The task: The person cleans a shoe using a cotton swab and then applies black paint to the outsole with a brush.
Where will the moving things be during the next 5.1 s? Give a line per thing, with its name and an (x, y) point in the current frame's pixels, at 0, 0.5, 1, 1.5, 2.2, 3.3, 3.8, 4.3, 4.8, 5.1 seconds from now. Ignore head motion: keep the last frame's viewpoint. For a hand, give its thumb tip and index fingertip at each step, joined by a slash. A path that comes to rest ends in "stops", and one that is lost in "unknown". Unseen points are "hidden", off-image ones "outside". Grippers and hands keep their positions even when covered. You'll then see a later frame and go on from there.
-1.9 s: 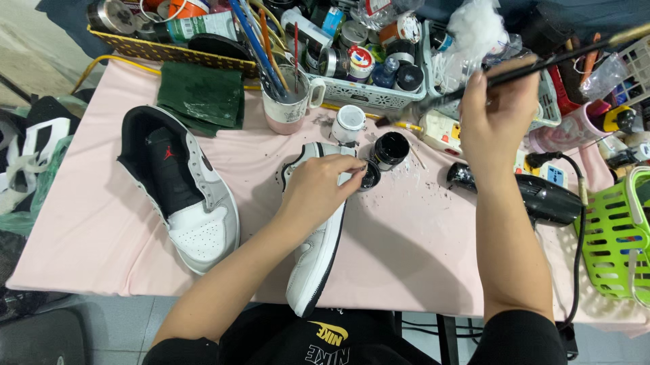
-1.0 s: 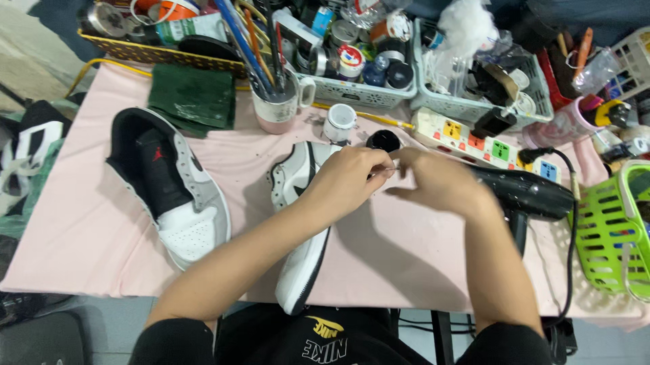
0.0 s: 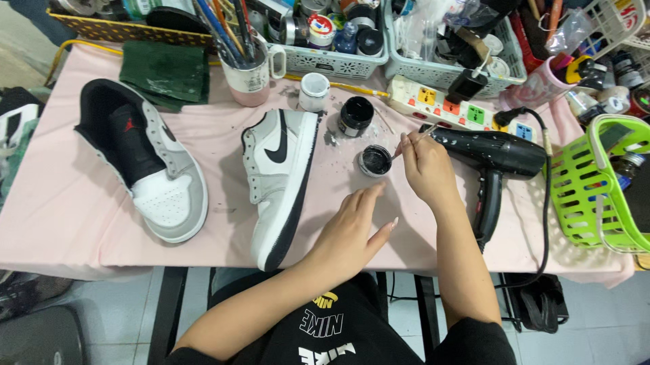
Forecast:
thin clear-handled paintbrush: (411, 144) (424, 160) (430, 164) (430, 168) (409, 183) (411, 179) (416, 177) (412, 186) (408, 185) (405, 182)
left hand: (390, 228)/(378, 186) (385, 186)/(358, 140) (381, 176)/(363, 146) (384, 181)/(358, 138) (365, 182)/(359, 143) (366, 183)/(365, 144) (366, 186)/(367, 148) stops
right hand: (404, 140)/(402, 151) (419, 152)/(406, 158) (424, 156)/(410, 165) (422, 159)/(405, 172) (400, 173)/(392, 180) (404, 170)/(393, 178) (411, 167)/(400, 176) (401, 177)/(394, 180) stops

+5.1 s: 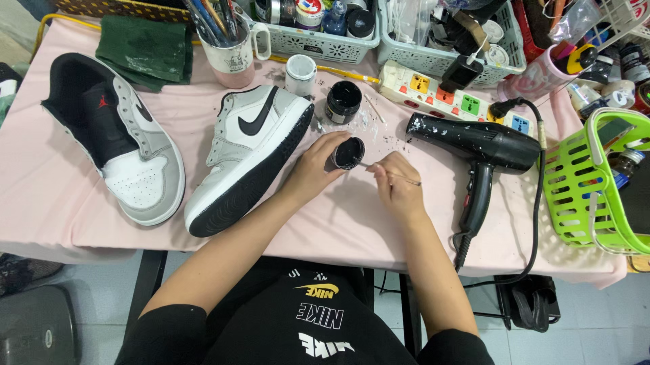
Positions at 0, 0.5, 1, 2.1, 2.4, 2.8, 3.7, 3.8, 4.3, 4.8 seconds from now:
thin clear-handled paintbrush: (383, 171) (394, 165) (390, 165) (385, 166) (392, 165) (391, 166) (409, 159) (420, 152) stops
right hand: (376, 163)/(372, 170) (386, 154)/(378, 162) (383, 155)/(376, 164) (379, 157)/(370, 166) (383, 155)/(376, 160) (384, 155)/(375, 162) (402, 149)/(391, 157) (423, 143)/(406, 152) (423, 145)/(405, 152) (430, 145)/(411, 152)

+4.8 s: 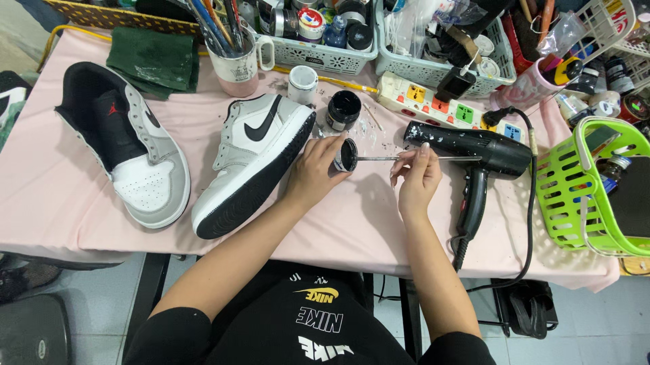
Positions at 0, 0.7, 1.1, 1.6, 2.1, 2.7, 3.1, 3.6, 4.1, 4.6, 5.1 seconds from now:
thin clear-handled paintbrush: (416, 158) (422, 153) (418, 153) (406, 154) (394, 178) (362, 201) (355, 213) (368, 209) (397, 161) (380, 135) (391, 122)
left hand: (349, 175)/(345, 132) (353, 166)/(322, 110) (305, 139)/(336, 130) (220, 102)/(219, 86) (267, 139)/(242, 91) (267, 148)/(248, 90) (259, 153)/(238, 102) (258, 157)/(240, 105) (255, 154)/(236, 108) stops
right hand: (426, 150)/(408, 157) (442, 144)/(421, 152) (432, 145)/(414, 153) (398, 145)/(389, 149) (392, 170)/(389, 173) (361, 196)/(367, 197) (351, 209)/(360, 209) (364, 199)/(371, 204) (379, 152)/(384, 158) (369, 127)/(377, 138) (378, 115)/(389, 125)

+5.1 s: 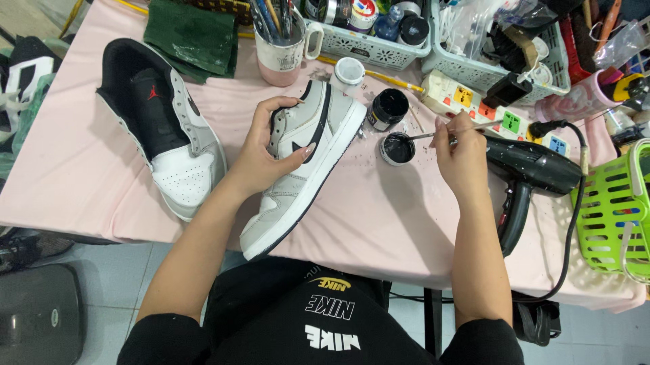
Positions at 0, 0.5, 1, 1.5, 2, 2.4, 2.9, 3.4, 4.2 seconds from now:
thin clear-handled paintbrush: (452, 131) (460, 134) (454, 138) (453, 150) (446, 157) (460, 154) (456, 143) (450, 142) (427, 206)
right hand: (439, 122)/(448, 133) (443, 124)/(450, 138) (438, 128)/(444, 133) (441, 137)/(445, 141) (437, 150)/(443, 150) (452, 146)/(455, 150) (451, 136)/(452, 143) (454, 137)/(457, 144) (423, 201)/(423, 205)

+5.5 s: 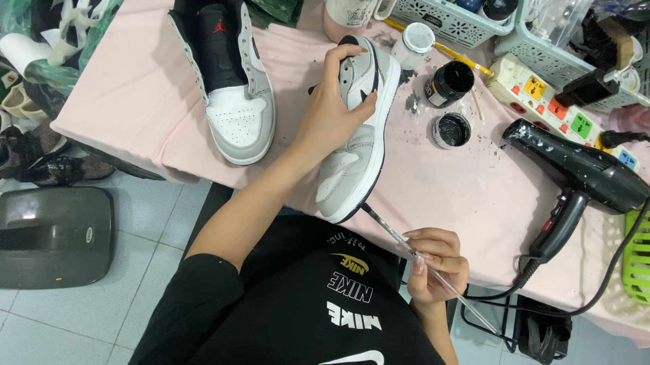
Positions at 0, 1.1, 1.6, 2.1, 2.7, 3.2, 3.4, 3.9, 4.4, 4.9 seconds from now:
thin clear-handled paintbrush: (431, 269) (425, 266) (423, 270) (427, 265) (422, 268) (423, 266) (427, 262) (426, 261) (426, 254) (426, 254)

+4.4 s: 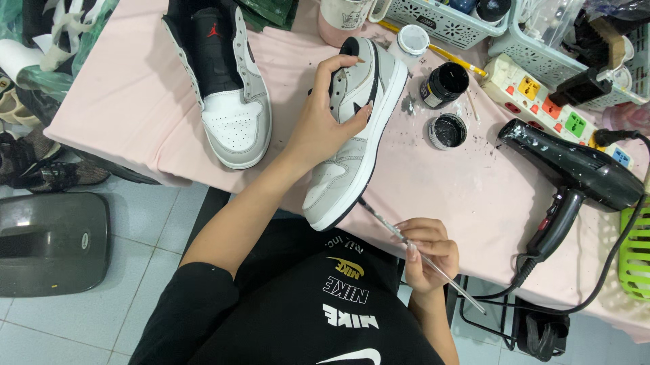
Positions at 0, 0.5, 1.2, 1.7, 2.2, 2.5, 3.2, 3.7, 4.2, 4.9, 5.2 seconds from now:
thin clear-handled paintbrush: (421, 254) (421, 254) (450, 247) (501, 195) (453, 204) (443, 208) (433, 219) (424, 232) (410, 243) (416, 237) (421, 231)
left hand: (367, 113)/(353, 59) (367, 112)/(353, 60) (366, 113)/(355, 62) (366, 118)/(363, 65) (358, 119)/(351, 67) (357, 122)/(349, 69) (358, 118)/(349, 67) (355, 111)/(342, 62) stops
right hand: (408, 243)/(417, 243) (407, 241)/(418, 244) (445, 234)/(452, 235) (497, 188)/(499, 192) (437, 189)/(447, 192) (427, 194)/(439, 196) (416, 208)/(426, 207) (406, 222)/(418, 221) (390, 227)/(403, 228) (398, 222)/(410, 223) (401, 216)/(414, 219)

